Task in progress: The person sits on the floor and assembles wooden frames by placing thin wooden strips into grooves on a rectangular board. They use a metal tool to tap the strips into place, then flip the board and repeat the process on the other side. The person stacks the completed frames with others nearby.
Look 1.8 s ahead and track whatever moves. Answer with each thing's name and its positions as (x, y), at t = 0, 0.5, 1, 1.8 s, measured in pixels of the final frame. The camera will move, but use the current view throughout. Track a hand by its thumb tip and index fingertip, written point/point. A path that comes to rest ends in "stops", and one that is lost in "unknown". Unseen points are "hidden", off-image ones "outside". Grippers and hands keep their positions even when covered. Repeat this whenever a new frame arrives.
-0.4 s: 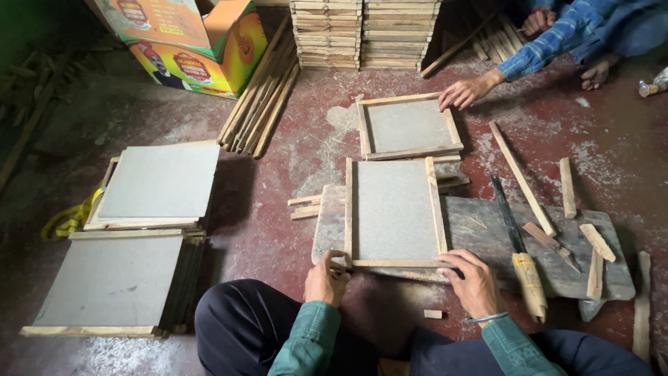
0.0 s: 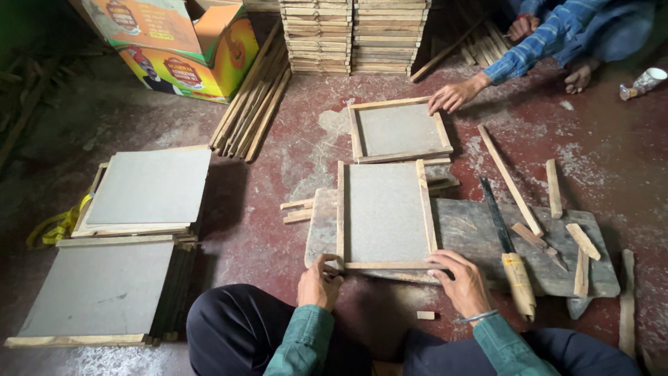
left hand: (340, 280)/(335, 258) (341, 282)/(335, 260) (402, 278)/(402, 255) (405, 276)/(408, 266)

